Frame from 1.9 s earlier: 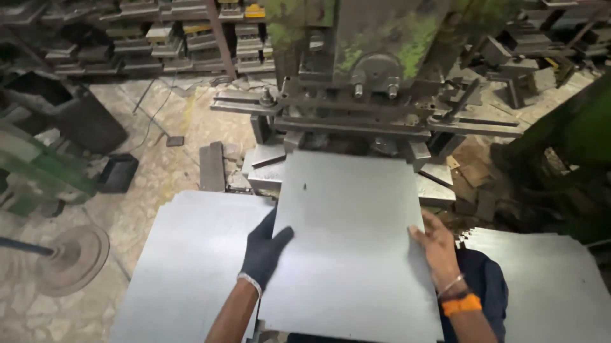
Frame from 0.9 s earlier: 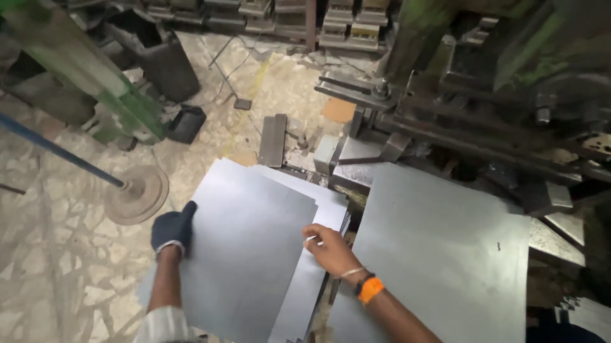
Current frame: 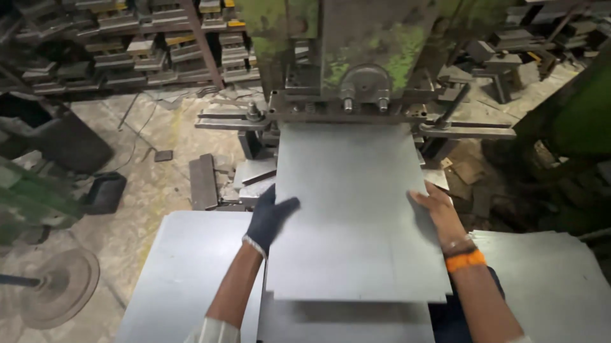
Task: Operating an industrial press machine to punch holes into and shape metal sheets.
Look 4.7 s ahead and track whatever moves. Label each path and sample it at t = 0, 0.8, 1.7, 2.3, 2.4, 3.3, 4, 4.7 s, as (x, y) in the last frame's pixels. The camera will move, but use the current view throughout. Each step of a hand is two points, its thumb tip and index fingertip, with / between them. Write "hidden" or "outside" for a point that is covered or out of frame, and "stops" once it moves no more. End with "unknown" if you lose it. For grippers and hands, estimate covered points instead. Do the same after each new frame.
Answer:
grey metal sheet: (353, 210) (358, 176) (348, 185) (342, 275) (340, 272) (349, 265) stops
grey metal sheet: (196, 276) (196, 276) (196, 276) (196, 276) (196, 276) (199, 306) (243, 258) (365, 183)
left hand: (304, 203)/(291, 184) (302, 160)/(292, 159) (300, 160)/(287, 162) (280, 265)/(274, 240) (274, 256)/(267, 234) (151, 280)/(135, 298) (179, 274)/(183, 254) (307, 170)/(296, 167)
right hand: (418, 202)/(412, 193) (400, 152)/(405, 155) (400, 158)/(402, 158) (404, 265)/(406, 239) (398, 261)/(407, 237) (225, 295)/(238, 285) (310, 252)/(321, 225) (419, 172)/(420, 165)

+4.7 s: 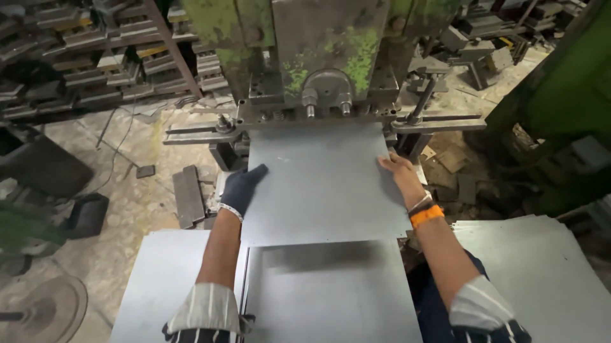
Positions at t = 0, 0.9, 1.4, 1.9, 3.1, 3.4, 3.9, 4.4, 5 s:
grey metal sheet: (323, 181) (315, 189) (319, 214) (321, 279) stops
grey metal sheet: (172, 286) (172, 286) (172, 286) (172, 286) (194, 294) (306, 241) (318, 182) (320, 180) (310, 182)
left hand: (267, 172)/(257, 170) (254, 170)/(246, 172) (258, 205)/(241, 186) (207, 262)/(195, 244) (117, 283)/(125, 272) (245, 252)/(248, 243) (262, 171)/(252, 175) (261, 168)/(253, 168) (252, 162)/(249, 166)
right hand: (382, 161)/(383, 154) (363, 158)/(366, 153) (384, 192)/(384, 173) (340, 249)/(340, 231) (256, 269)/(276, 238) (374, 223)/(374, 199) (365, 155)/(368, 149) (367, 152)/(373, 151) (356, 151)/(359, 150)

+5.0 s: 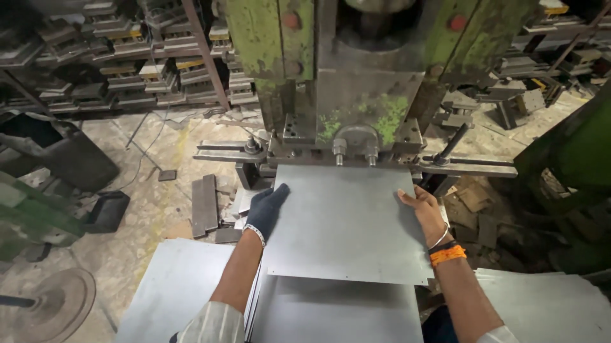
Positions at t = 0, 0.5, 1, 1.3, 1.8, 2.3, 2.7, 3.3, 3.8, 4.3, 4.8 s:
grey metal sheet: (346, 217) (343, 268) outside outside outside outside outside outside outside outside hidden
grey metal sheet: (181, 293) (181, 293) (181, 293) (181, 293) (177, 332) (269, 287) (349, 252) (347, 218) (345, 221) (346, 220) (342, 308)
left hand: (288, 186)/(283, 189) (277, 253)/(277, 240) (213, 278)/(216, 268) (186, 291)/(165, 280) (100, 299)/(91, 330) (171, 304)/(179, 286) (290, 257)/(283, 243) (292, 198)/(286, 194) (292, 197)/(285, 196) (294, 198)/(285, 190) (274, 324)/(267, 286)
right hand: (396, 190)/(399, 188) (411, 257)/(418, 226) (359, 279)/(356, 256) (220, 313)/(217, 302) (220, 330)/(239, 311) (333, 293)/(350, 274) (412, 245)/(412, 228) (401, 196)/(408, 199) (402, 197)/(407, 198) (404, 198)/(406, 190) (415, 316)/(421, 283)

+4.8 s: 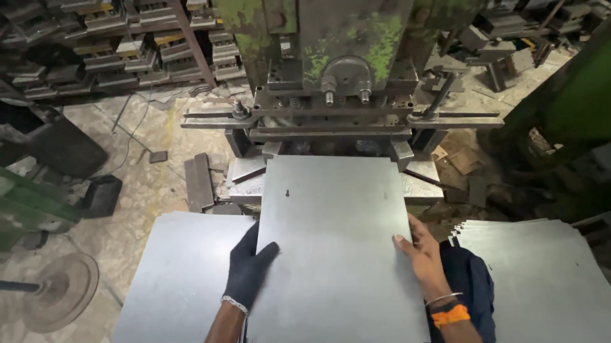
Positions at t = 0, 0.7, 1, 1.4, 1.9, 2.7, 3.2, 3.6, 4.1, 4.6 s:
grey metal sheet: (334, 252) (367, 249) (367, 249) (367, 249) (367, 249) (367, 249) (367, 249) (367, 249) hidden hidden
grey metal sheet: (183, 278) (183, 278) (200, 294) (214, 260) (355, 214) (361, 179) (354, 178) (358, 174) (349, 248) (324, 251)
left hand: (273, 253)/(264, 225) (183, 254)/(148, 256) (148, 260)/(128, 279) (145, 228)/(151, 241) (303, 201)/(287, 182) (302, 154)/(292, 156) (300, 156)/(290, 156) (307, 150)/(295, 152) (287, 232)/(276, 203) (202, 245)/(205, 236)
right hand: (397, 241)/(402, 214) (232, 267)/(228, 254) (233, 272)/(229, 259) (294, 238)/(285, 226) (417, 200)/(419, 183) (411, 153)/(415, 155) (409, 154)/(413, 154) (408, 151)/(425, 163) (409, 238)/(414, 212) (278, 240)/(280, 207)

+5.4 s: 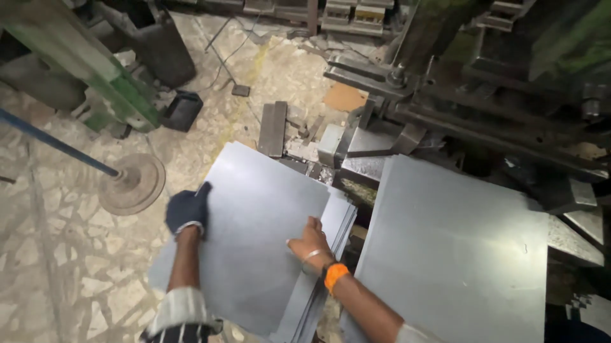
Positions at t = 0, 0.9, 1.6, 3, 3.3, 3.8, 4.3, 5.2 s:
grey metal sheet: (260, 238) (493, 219) (488, 181) (487, 212) (471, 267) (456, 246) stops
grey metal sheet: hidden (321, 224) (321, 224) (321, 224) (321, 224) (321, 224) (274, 229) (260, 212)
left hand: (207, 184)/(198, 202) (417, 191)/(404, 168) (420, 148)/(409, 134) (440, 179)/(413, 152) (403, 239)/(391, 205) (315, 194)/(310, 181) (238, 189)/(220, 186) (208, 165)/(197, 183)
right hand: (288, 244)/(310, 218) (577, 228)/(583, 211) (576, 178)/(578, 170) (572, 225)/(579, 212) (551, 281)/(556, 256) (359, 230)/(353, 213) (302, 234)/(314, 226) (298, 225)/(323, 202)

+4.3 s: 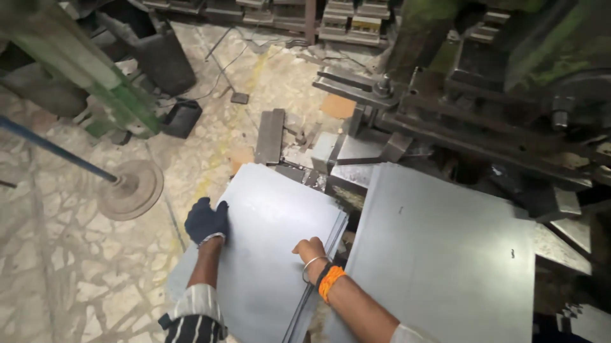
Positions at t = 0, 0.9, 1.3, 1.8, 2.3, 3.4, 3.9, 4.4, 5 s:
grey metal sheet: (263, 250) (243, 238) (378, 258) (500, 223) (544, 190) (526, 188) (545, 266) (502, 301) (514, 306)
left hand: (227, 205)/(209, 202) (192, 182)/(182, 201) (284, 199)/(284, 190) (421, 178)/(384, 162) (422, 141)/(403, 136) (418, 145)/(399, 140) (430, 214)/(402, 180) (400, 221)/(368, 195) (411, 230)/(374, 203)
right hand: (294, 252)/(308, 243) (289, 245)/(315, 220) (430, 243)/(444, 229) (549, 204)/(549, 201) (565, 180)/(564, 179) (543, 178)/(542, 183) (546, 256)/(561, 235) (504, 264)/(529, 251) (511, 270)/(515, 262)

